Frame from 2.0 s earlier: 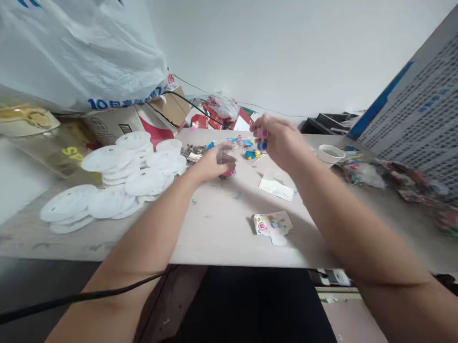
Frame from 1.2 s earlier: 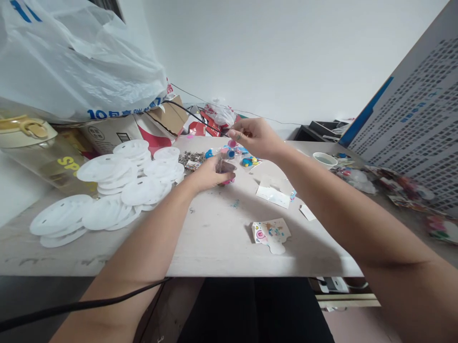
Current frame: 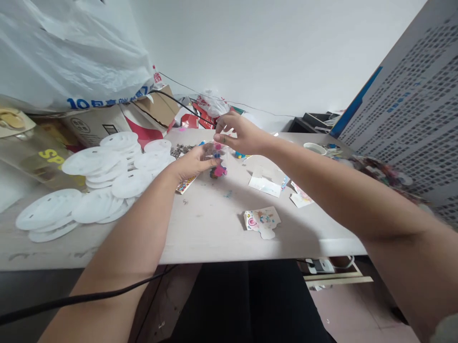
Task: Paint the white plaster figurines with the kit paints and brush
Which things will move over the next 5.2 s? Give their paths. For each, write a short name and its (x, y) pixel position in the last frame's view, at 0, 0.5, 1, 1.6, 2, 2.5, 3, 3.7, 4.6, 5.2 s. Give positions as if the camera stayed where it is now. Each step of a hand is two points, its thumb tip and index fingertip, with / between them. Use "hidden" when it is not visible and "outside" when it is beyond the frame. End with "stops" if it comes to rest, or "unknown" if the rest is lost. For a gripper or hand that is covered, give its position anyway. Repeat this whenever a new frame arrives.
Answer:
clear bag with painted pink figurine: (218, 166) (219, 164) (216, 167) (214, 168) (214, 170) (215, 170) (226, 158) (238, 169) (245, 174) (245, 176)
paint pot strip with pink and blue pots: (218, 151) (223, 152) (220, 154) (219, 151) (220, 161) (218, 166) (232, 163) (238, 167) (245, 176) (245, 177)
used red paintbrush: hidden hidden hidden hidden hidden hidden (309, 185) (312, 182) (259, 155) (258, 172)
left hand: (225, 159)/(226, 149) (217, 146)/(222, 152) (212, 143)/(216, 147) (214, 140)/(215, 144) (211, 142)/(213, 143) (208, 142)/(214, 147) (219, 173)/(232, 156) (251, 176)/(246, 169) (256, 188)/(254, 182) (257, 188)/(254, 181)
right hand: (216, 140)/(217, 137) (220, 142)/(222, 140) (212, 144)/(220, 142) (209, 136)/(219, 137) (217, 148)/(222, 148) (222, 149)/(230, 156) unknown

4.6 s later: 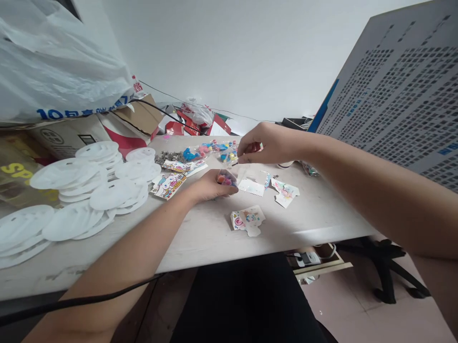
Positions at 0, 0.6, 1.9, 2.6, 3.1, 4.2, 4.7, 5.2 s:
clear bag with painted pink figurine: (228, 178) (228, 180) (230, 179) (229, 176) (230, 179) hidden (232, 148) (226, 150)
used red paintbrush: (235, 159) (236, 175) (238, 182) (234, 168) (236, 182) hidden (230, 138) (230, 140)
left hand: (238, 191)/(237, 185) (239, 190)/(237, 184) (232, 187)/(227, 185) (234, 184)/(227, 183) (236, 192)/(228, 188) unknown
right hand: (241, 161)/(241, 160) (247, 172)/(248, 175) (246, 166)/(248, 186) (250, 169)/(261, 170) (247, 182)/(260, 171) (230, 242)/(213, 233) (270, 204)/(250, 207) (273, 208)/(255, 215)

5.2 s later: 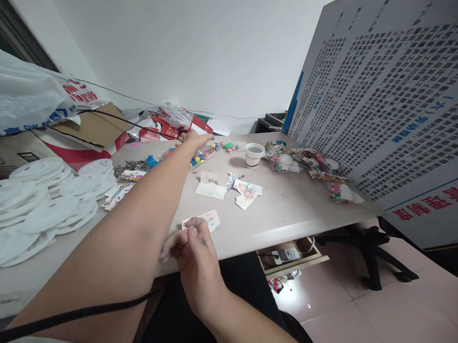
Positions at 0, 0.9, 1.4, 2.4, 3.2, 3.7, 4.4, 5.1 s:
clear plastic kit bag: (344, 193) (336, 190) (293, 190) (178, 190) (175, 198) (170, 198) (174, 202) (169, 192)
cartoon-printed header card: (333, 177) (327, 179) hidden hidden (180, 178) (184, 183) (188, 189) (227, 156)
paint pot strip with orange, pink and green pots: (335, 191) hidden hidden (180, 191) (177, 201) (171, 201) (175, 204) (170, 190)
thin red paintbrush: hidden hidden hidden (186, 195) (181, 206) (176, 205) (179, 210) (181, 192)
white plaster figurine: (346, 192) hidden hidden (169, 192) (166, 200) (163, 200) (161, 202) (160, 204)
left hand: (214, 139)/(200, 133) (283, 160)/(267, 182) (261, 190)/(255, 170) (181, 168)/(183, 178) (180, 174)/(181, 189) (176, 171)/(176, 187) (181, 177)/(179, 191) (171, 161)/(169, 177)
right hand: (193, 221)/(186, 227) (332, 193)/(337, 188) unknown

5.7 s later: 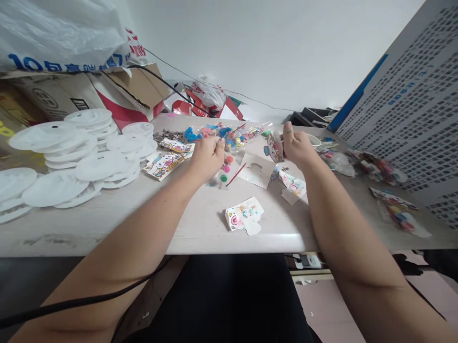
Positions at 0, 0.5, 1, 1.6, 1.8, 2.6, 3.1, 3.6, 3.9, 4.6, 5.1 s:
clear plastic kit bag: (228, 169) (233, 171) (238, 170) (230, 167) (235, 147) (231, 154) (237, 151) (217, 163) (206, 170) (218, 178) (211, 178)
cartoon-printed header card: (274, 146) (257, 155) stops
paint pot strip with orange, pink and green pots: (227, 169) (235, 170) (240, 176) (237, 172) (244, 152) (240, 161) (249, 161) (259, 173) (253, 175) (253, 170) (253, 170)
thin red paintbrush: (236, 174) (241, 176) (243, 182) (239, 164) (238, 159) hidden hidden hidden hidden (253, 158) (263, 157)
white plaster figurine: (217, 173) (224, 170) (226, 168) (228, 166) (237, 144) (242, 153) (245, 155) (250, 168) (243, 171) (245, 165) (245, 165)
left hand: (225, 138)/(223, 153) (236, 138)/(234, 153) (241, 141)/(237, 157) (231, 138)/(227, 152) (220, 131)/(223, 153) (229, 131)/(217, 148) (232, 130)/(222, 148) unknown
right hand: (283, 120)/(285, 145) (248, 150)/(244, 162) (252, 156)/(248, 151) (242, 166)/(239, 164) (253, 145)/(252, 144) (246, 147)/(240, 155) (244, 150)/(244, 155) (247, 156)/(253, 166) (238, 162)/(244, 170) (243, 161)/(244, 161) (250, 155)/(254, 157)

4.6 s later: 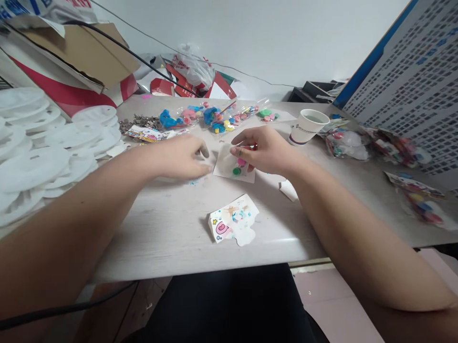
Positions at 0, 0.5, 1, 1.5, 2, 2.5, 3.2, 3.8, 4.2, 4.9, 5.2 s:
clear plastic kit bag: (200, 173) (192, 174) (175, 166) (178, 137) hidden hidden hidden hidden hidden hidden hidden
paint pot strip with orange, pink and green pots: (240, 163) (241, 164) (237, 171) (237, 171) (237, 171) (237, 171) (237, 171) (237, 171) (217, 191) (218, 162) (218, 156)
thin red paintbrush: (242, 146) (253, 142) (249, 136) (228, 152) (223, 133) (219, 140) (220, 154) (214, 158) (205, 170) (189, 180) (189, 180)
white plaster figurine: (229, 163) (229, 163) (229, 163) (229, 163) (229, 163) (235, 147) (230, 179) (217, 173) stops
white folded card: (233, 166) (233, 166) (233, 166) (233, 166) (233, 166) (230, 164) (237, 175) (224, 157) (220, 177) stops
left hand: (211, 165)/(206, 155) (202, 172)/(201, 172) (191, 130)/(190, 130) (225, 149)/(226, 148) (217, 142)/(216, 150) (215, 149)/(210, 160) (215, 161)/(209, 169) (211, 169)/(205, 165) (209, 189)/(212, 173) (213, 164)/(205, 159) (216, 159)/(207, 150)
right hand: (230, 151)/(231, 151) (239, 143)/(243, 145) (251, 123)/(249, 133) (246, 134)/(241, 122) (251, 156)/(240, 148) (244, 153)/(247, 155) (232, 170)/(248, 182) (224, 158)/(240, 169) (235, 193)/(220, 167) (228, 175)/(224, 153) (227, 164)/(227, 155)

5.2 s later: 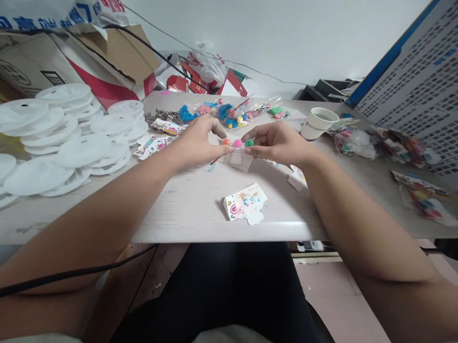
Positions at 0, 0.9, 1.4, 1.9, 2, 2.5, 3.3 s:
paint pot strip with orange, pink and green pots: (238, 144) (233, 138) (234, 143) (232, 146) (233, 147) (229, 115) (221, 118)
left hand: (232, 149)/(224, 142) (236, 143)/(232, 152) (235, 143)/(227, 153) (235, 144)/(228, 152) (237, 142)/(229, 150) (239, 118)/(241, 121) (235, 123)/(240, 128)
right hand: (243, 153)/(241, 146) (240, 142)/(237, 135) (234, 153)/(227, 145) (239, 144)/(241, 157) (239, 141)/(240, 155) (248, 118)/(237, 125) (233, 122)/(233, 137)

